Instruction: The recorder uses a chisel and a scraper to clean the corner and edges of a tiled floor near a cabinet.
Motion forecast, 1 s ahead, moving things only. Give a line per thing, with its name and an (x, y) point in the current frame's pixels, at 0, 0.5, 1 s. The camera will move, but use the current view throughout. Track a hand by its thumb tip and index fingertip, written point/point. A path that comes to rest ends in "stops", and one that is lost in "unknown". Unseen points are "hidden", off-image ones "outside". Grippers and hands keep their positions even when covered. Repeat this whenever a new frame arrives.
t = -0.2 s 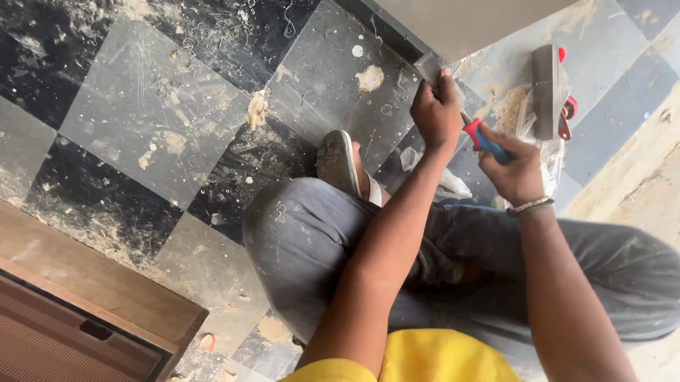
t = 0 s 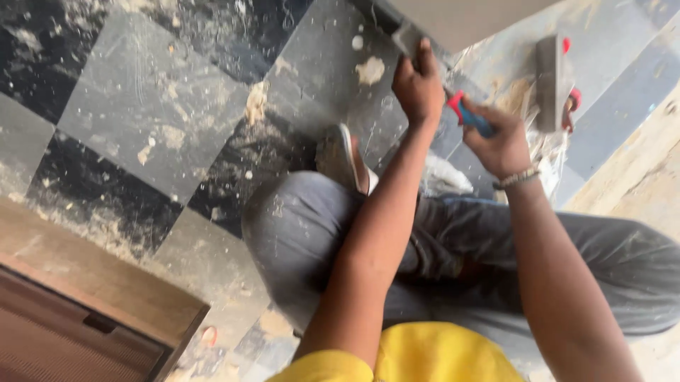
chisel with red and blue handle: (457, 104) (464, 109) (439, 96)
left hand: (427, 52)/(429, 67) (434, 47)/(435, 56) (405, 26)/(407, 42)
right hand: (468, 137)/(468, 110) (469, 135)/(468, 109) (447, 118)/(445, 90)

